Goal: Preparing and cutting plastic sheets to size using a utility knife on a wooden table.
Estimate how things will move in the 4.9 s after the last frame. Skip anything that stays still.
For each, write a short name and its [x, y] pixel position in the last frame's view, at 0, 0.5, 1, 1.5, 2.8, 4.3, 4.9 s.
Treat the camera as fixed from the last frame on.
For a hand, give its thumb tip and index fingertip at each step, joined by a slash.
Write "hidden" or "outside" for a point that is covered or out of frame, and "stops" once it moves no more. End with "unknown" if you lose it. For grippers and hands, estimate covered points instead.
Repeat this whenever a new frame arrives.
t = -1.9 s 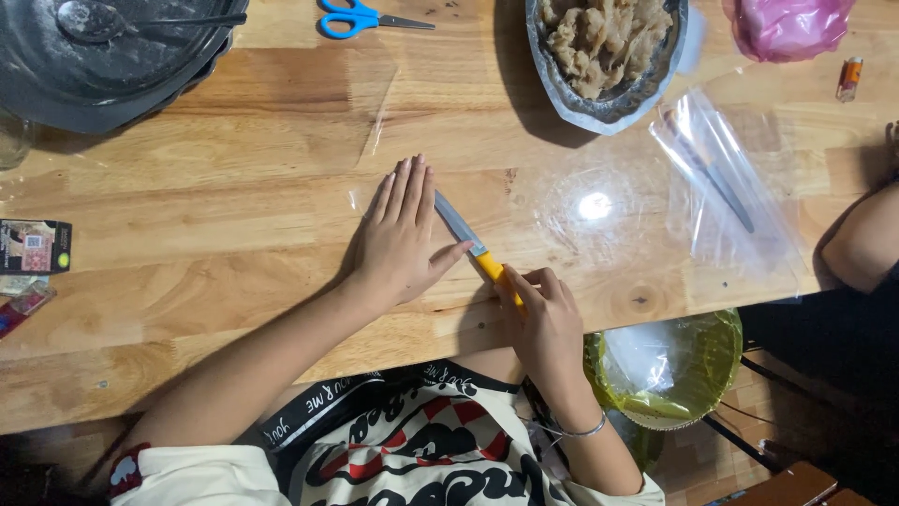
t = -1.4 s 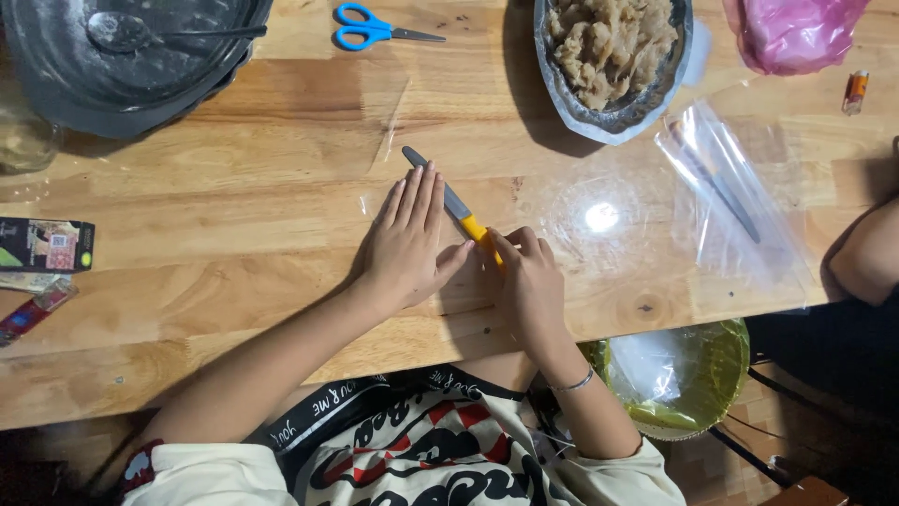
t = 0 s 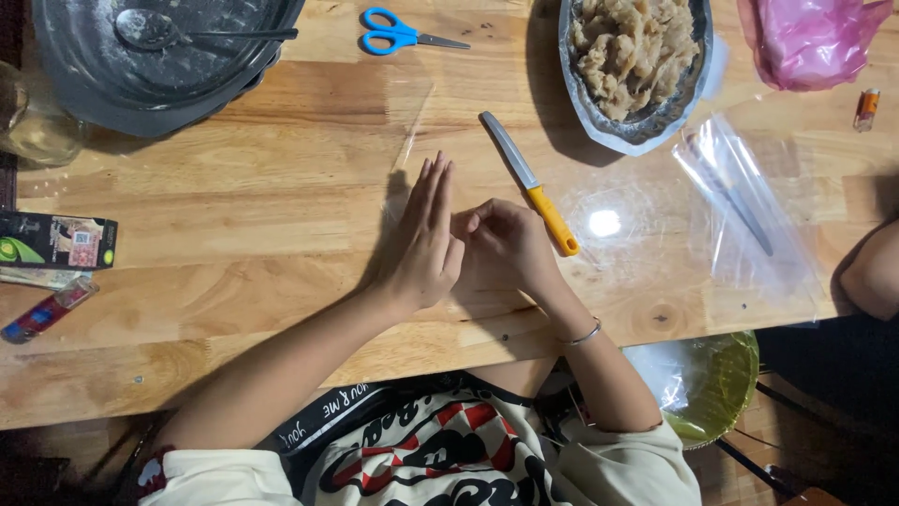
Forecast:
small clear plastic sheet: [442, 155] [507, 36] [474, 32] [466, 44] stops
clear plastic sheet: [410, 211] [423, 117] [416, 142] [418, 135] [451, 103] [474, 222] [470, 164]
left hand: [449, 238]/[453, 169] [409, 205]/[403, 138] [411, 204]/[412, 143] [423, 199]/[423, 144] [389, 135]/[404, 124] [452, 219]/[462, 205] [423, 161]/[425, 147]
right hand: [461, 228]/[463, 227] [548, 26]/[546, 42] [504, 32]/[491, 10] [477, 51]/[484, 27] [476, 177]/[473, 128] [490, 174]/[487, 170] [527, 140]/[522, 133]

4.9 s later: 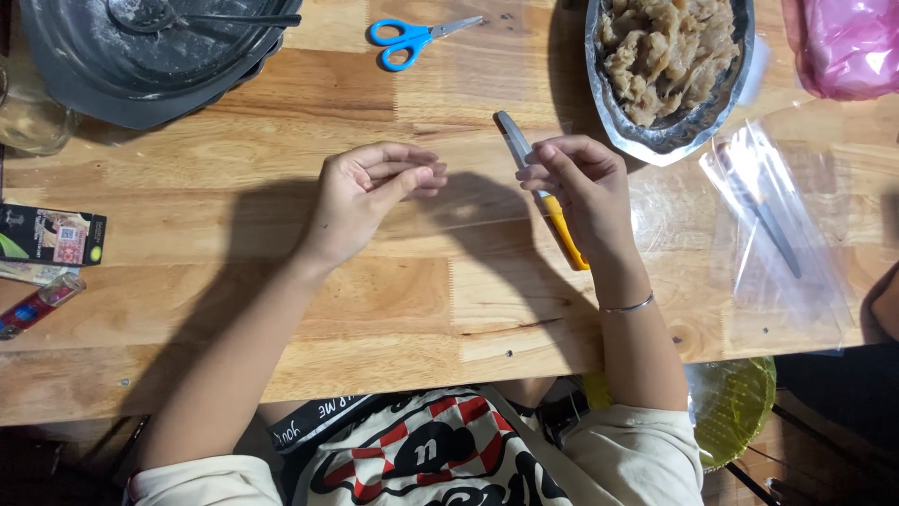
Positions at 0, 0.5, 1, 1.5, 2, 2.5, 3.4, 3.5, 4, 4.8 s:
clear plastic sheet: [480, 176] [481, 176] [481, 175] [479, 177] [464, 227] [423, 229] [428, 220] [428, 218] [423, 224] [417, 217]
left hand: [429, 172]/[432, 155] [421, 162]/[427, 146] [420, 160]/[428, 147] [419, 166]/[427, 151] [431, 198]/[442, 193] [418, 183]/[420, 185] [420, 184]/[420, 185] [419, 185]/[419, 185] [413, 166]/[401, 128] [430, 293]/[428, 269]
right hand: [544, 151]/[539, 143] [536, 148]/[537, 148] [537, 145]/[537, 151] [527, 144]/[529, 156] [474, 186]/[483, 189] [411, 261]/[420, 206] [407, 317]/[430, 233] [413, 329]/[434, 245] [419, 335]/[441, 249] [436, 314]/[447, 251]

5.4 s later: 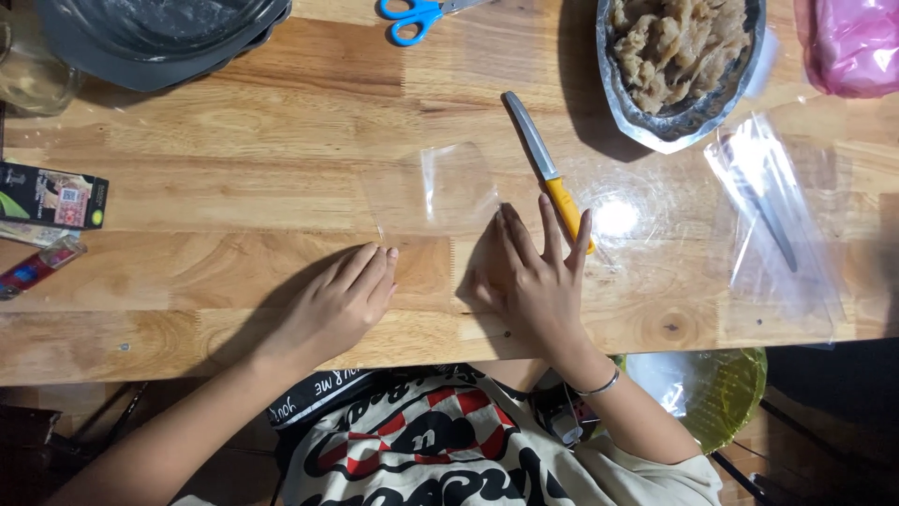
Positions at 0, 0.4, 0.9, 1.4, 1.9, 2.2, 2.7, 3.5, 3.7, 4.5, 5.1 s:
yellow-handled knife: [549, 174] [549, 174] [553, 176] [597, 213] [629, 304] [601, 329] [570, 319] [562, 274] [580, 291] [599, 293] [547, 260]
clear plastic sheet: [433, 191] [426, 194] [426, 191] [440, 191] [460, 232] stops
left hand: [389, 288]/[390, 261] [386, 261]/[389, 255] [388, 248]/[389, 255] [423, 260]/[424, 262] [499, 251]/[512, 220] [491, 293]/[523, 233] [486, 269]/[517, 235] [492, 267]/[518, 229] [489, 272]/[520, 216] [493, 281]/[515, 215] [496, 278]/[517, 218]
right hand: [481, 269]/[496, 216] [508, 221]/[502, 216] [553, 203]/[590, 174] [602, 266]/[616, 257] [644, 363]/[650, 337] [636, 378]/[637, 353] [610, 358]/[612, 339] [598, 316]/[605, 293] [615, 333]/[620, 311] [633, 336]/[643, 314] [557, 278]/[564, 259]

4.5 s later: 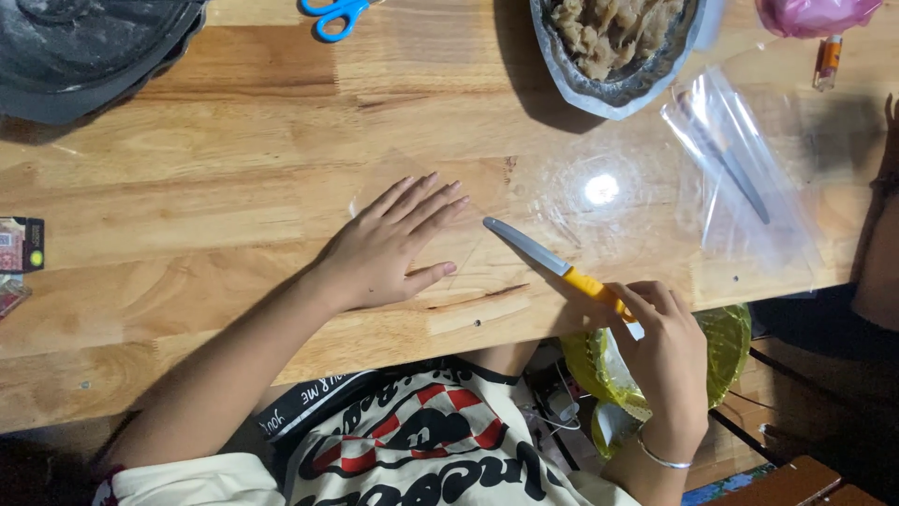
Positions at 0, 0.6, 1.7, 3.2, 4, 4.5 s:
yellow-handled knife: [565, 270] [506, 244] [522, 240] [469, 199] [520, 175] [508, 179]
clear plastic sheet: [416, 222] [420, 221] [430, 221] [427, 217] [435, 221] [407, 226]
left hand: [453, 271]/[468, 202] [456, 268]/[471, 204] [465, 253]/[442, 168] [465, 252]/[444, 166] [465, 252]/[439, 159] [464, 260]/[435, 158]
right hand: [603, 310]/[612, 286] [521, 260]/[525, 240] [540, 260]/[539, 241] [495, 223]/[491, 200] [526, 197]/[527, 167] [428, 209]/[436, 199]

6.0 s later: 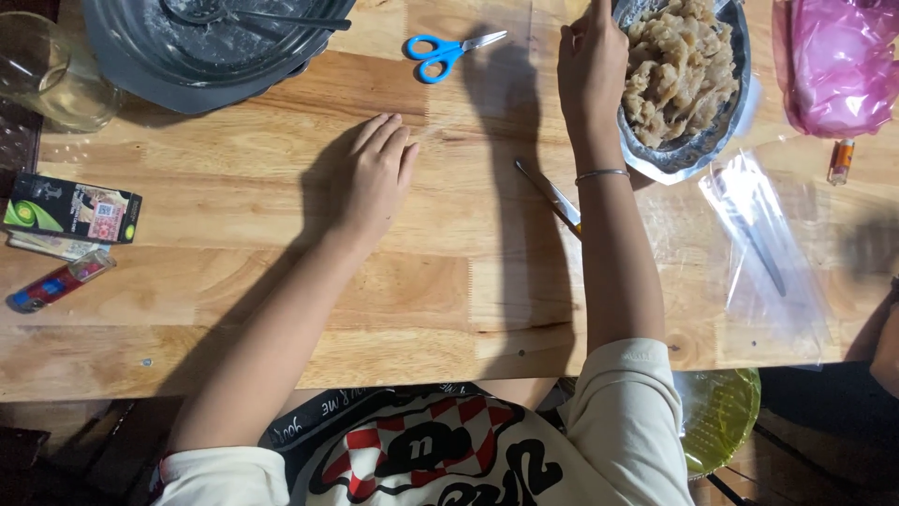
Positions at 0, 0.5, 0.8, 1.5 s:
blue-handled scissors: [455, 49] [458, 46] [466, 49] [485, 58]
clear plastic sheet: [419, 134] [467, 70] [472, 67] [508, 48]
left hand: [415, 144]/[407, 130] [466, 109]/[434, 47] [463, 109]/[441, 52] [426, 83]/[426, 52]
right hand: [570, 31]/[584, 5] [573, 36]/outside [573, 40]/outside [472, 114]/[466, 110]

